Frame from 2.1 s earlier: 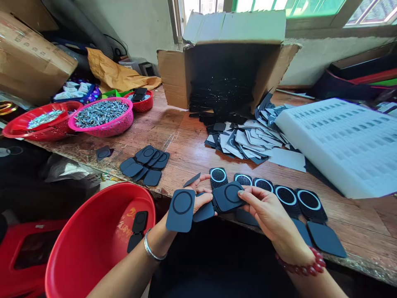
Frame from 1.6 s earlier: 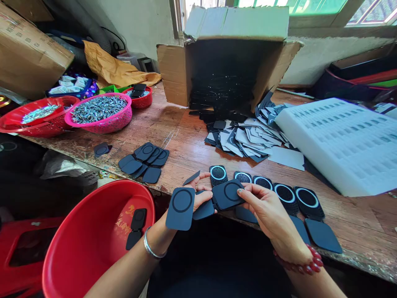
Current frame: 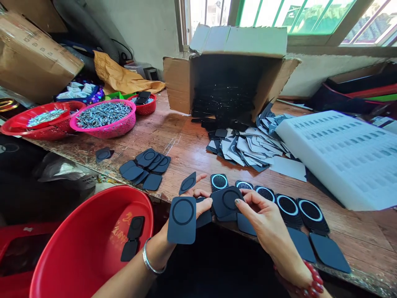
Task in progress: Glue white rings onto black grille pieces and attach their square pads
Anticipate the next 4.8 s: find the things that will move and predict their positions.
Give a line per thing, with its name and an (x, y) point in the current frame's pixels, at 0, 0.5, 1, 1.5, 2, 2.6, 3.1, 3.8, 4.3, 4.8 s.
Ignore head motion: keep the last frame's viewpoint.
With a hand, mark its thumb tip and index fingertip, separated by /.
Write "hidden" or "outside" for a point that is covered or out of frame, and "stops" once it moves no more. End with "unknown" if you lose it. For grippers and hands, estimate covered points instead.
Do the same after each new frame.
black square pad with embossed ring: (227, 201) (226, 199) (233, 200) (230, 203) (229, 203) (229, 203) (229, 201) (226, 203) (226, 204) (149, 157)
black square pad with embossed ring: (188, 183) (188, 184) (189, 184) (191, 185) (191, 185) (190, 184) (189, 183) (189, 183) (185, 184) (113, 155)
black square pad with embossed ring: (182, 219) (180, 218) (179, 217) (181, 218) (180, 217) (180, 217) (181, 217) (182, 223) (177, 222) (129, 176)
black hinged grille piece: (212, 214) (212, 213) (212, 212) (213, 214) (213, 214) (213, 213) (212, 213) (213, 214) (210, 214) (141, 169)
right hand: (234, 199)/(243, 211) (236, 199)/(240, 209) (241, 197)/(249, 208) (236, 199)/(246, 208) (236, 199)/(245, 207) (236, 198)/(243, 208) (236, 198)/(243, 208) (236, 199)/(242, 209) (226, 186)/(229, 199) (221, 189)/(223, 190)

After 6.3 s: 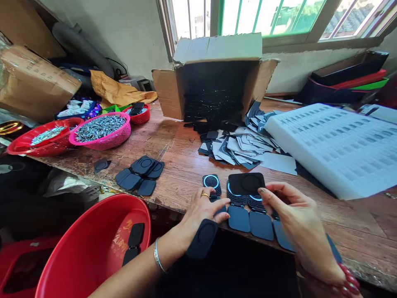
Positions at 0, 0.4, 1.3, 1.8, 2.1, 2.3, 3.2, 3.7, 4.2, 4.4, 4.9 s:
black square pad with embossed ring: (247, 184) (231, 188) (208, 199) (208, 200) (210, 201) (210, 201) (211, 199) (213, 199) (212, 199) (213, 202) (218, 200)
black square pad with embossed ring: (202, 238) (188, 226) (163, 209) (166, 211) (167, 211) (166, 211) (168, 216) (168, 222) (167, 223) (169, 225) (178, 228)
black hinged grille piece: (214, 196) (201, 195) (193, 208) (194, 211) (196, 211) (195, 211) (196, 211) (197, 211) (197, 211) (199, 215) (207, 217)
left hand: (224, 215)/(226, 201) (200, 205)/(206, 189) (196, 202)/(205, 200) (198, 204)/(207, 201) (199, 205)/(209, 201) (201, 204)/(209, 201) (203, 201)/(211, 197) (207, 200)/(213, 194) (204, 201)/(210, 191) (207, 206)/(217, 201) (212, 207)/(218, 198)
right hand: (259, 190)/(262, 190) (239, 189)/(244, 195) (214, 192)/(217, 196) (214, 193)/(218, 196) (215, 193)/(219, 197) (216, 194)/(220, 197) (217, 194)/(224, 201) (222, 194)/(225, 200) (223, 193)/(226, 201) (225, 195)/(230, 204) (210, 191)/(219, 194)

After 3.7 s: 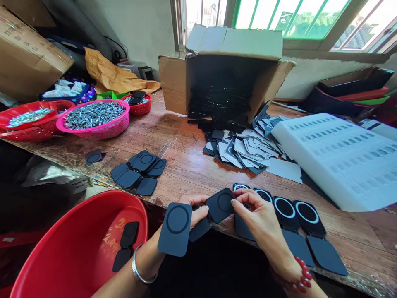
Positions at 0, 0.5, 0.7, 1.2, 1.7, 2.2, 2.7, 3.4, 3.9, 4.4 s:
black square pad with embossed ring: (221, 204) (223, 205) (224, 208) (229, 206) (174, 167) (137, 155) stops
black square pad with embossed ring: (175, 229) (177, 232) (177, 234) (186, 236) (136, 203) (119, 173) (202, 227) (264, 219) (239, 203) (222, 210)
black hinged grille piece: (208, 219) (211, 220) (211, 223) (218, 225) (165, 182) (130, 160) (125, 158) stops
black hinged grille piece: (243, 210) (243, 210) (243, 210) (243, 210) (243, 210) (243, 210) (243, 210) (243, 210) (201, 205) (205, 221)
left hand: (220, 208)/(223, 200) (219, 209)/(224, 197) (221, 214)/(229, 209) (226, 216)/(229, 205) (163, 172)/(167, 176) (141, 156)/(138, 152) (227, 197)/(225, 187) (250, 226)/(250, 215) (208, 209)/(204, 184) (207, 221)/(220, 207)
right hand: (232, 200)/(235, 207) (234, 199)/(237, 208) (235, 201)/(240, 211) (220, 197)/(228, 200) (234, 182)/(227, 195) (219, 202)/(219, 207) (225, 220)/(219, 225) (285, 224)/(289, 233) (252, 198)/(250, 200) (230, 200)/(230, 201)

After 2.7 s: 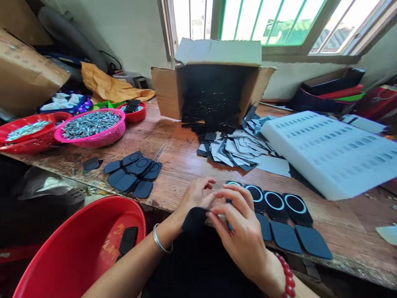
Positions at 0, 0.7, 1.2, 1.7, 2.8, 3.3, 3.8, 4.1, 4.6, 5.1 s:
black square pad with embossed ring: (194, 221) (252, 208) (230, 198) (212, 205) (210, 208) (211, 208) (212, 208) (213, 208) (214, 208) (211, 204)
black hinged grille piece: (234, 203) (234, 203) (195, 202) (197, 216) stops
left hand: (218, 193)/(217, 184) (242, 220)/(242, 210) (202, 206)/(199, 183) (200, 216)/(213, 203) (202, 219)/(214, 209) (204, 220)/(216, 209) (204, 220)/(216, 209) (204, 219)/(215, 209) (207, 212)/(216, 208) (208, 209)/(216, 199)
right hand: (214, 212)/(208, 216) (267, 211)/(270, 218) (240, 192)/(240, 194) (221, 195)/(222, 196) (218, 197)/(222, 201) (219, 196)/(221, 199) (219, 197)/(223, 202) (219, 197)/(223, 201) (221, 197)/(224, 202) (223, 198)/(224, 202)

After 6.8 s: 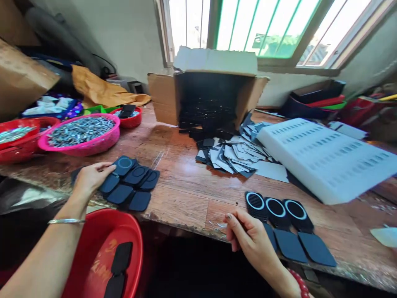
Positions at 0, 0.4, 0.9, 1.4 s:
black square pad with embossed ring: (124, 165) (134, 167) stops
black hinged grille piece: (117, 175) (129, 176) stops
left hand: (116, 163)/(114, 168) (181, 173)/(179, 170) (229, 158)/(231, 157) (223, 151)/(223, 153)
right hand: (225, 215)/(226, 231) (248, 223)/(242, 224) (272, 229)/(264, 231) (266, 224)/(260, 226)

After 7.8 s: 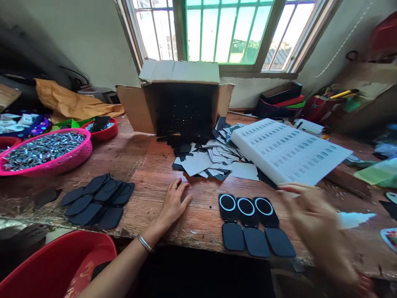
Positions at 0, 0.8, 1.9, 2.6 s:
black square pad with white backing: (197, 163) (190, 180) (192, 221) (167, 217)
left hand: (188, 194)/(188, 185) (164, 190)/(168, 183) (191, 211)/(194, 210) (201, 210)/(199, 199)

